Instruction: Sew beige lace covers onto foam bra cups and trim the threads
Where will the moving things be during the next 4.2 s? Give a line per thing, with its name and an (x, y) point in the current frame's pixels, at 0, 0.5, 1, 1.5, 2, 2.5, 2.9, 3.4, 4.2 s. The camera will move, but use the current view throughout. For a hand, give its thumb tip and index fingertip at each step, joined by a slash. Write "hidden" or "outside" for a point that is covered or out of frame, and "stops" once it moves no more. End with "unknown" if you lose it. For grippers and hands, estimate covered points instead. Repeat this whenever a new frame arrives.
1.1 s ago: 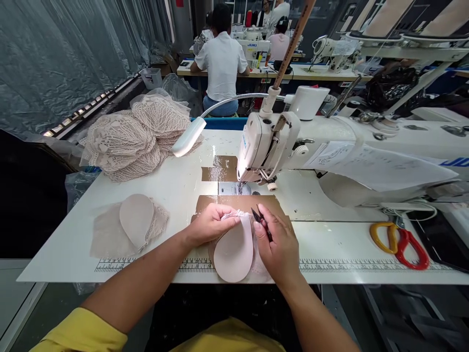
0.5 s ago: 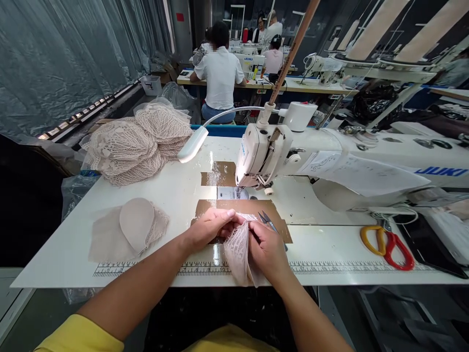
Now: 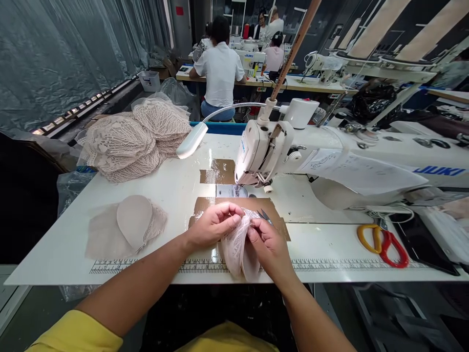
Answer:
beige foam bra cup with lace cover: (240, 246) (242, 240) (243, 236) (239, 239) (234, 235) (255, 270) (265, 289) (265, 296) (268, 299)
left hand: (243, 221)/(245, 218) (244, 230)/(239, 234) (237, 223)/(228, 229) (241, 226)/(235, 231) (234, 219)/(233, 223) (262, 257)/(263, 255) (257, 250)/(254, 245) (248, 246)/(245, 238) (244, 238)/(242, 235)
right hand: (248, 227)/(243, 229) (253, 225)/(248, 228) (263, 223)/(257, 223) (269, 221)/(258, 214) (274, 234)/(264, 223) (277, 242)/(266, 220) (288, 270)/(286, 272) (292, 275)/(276, 263) (295, 316)/(279, 282)

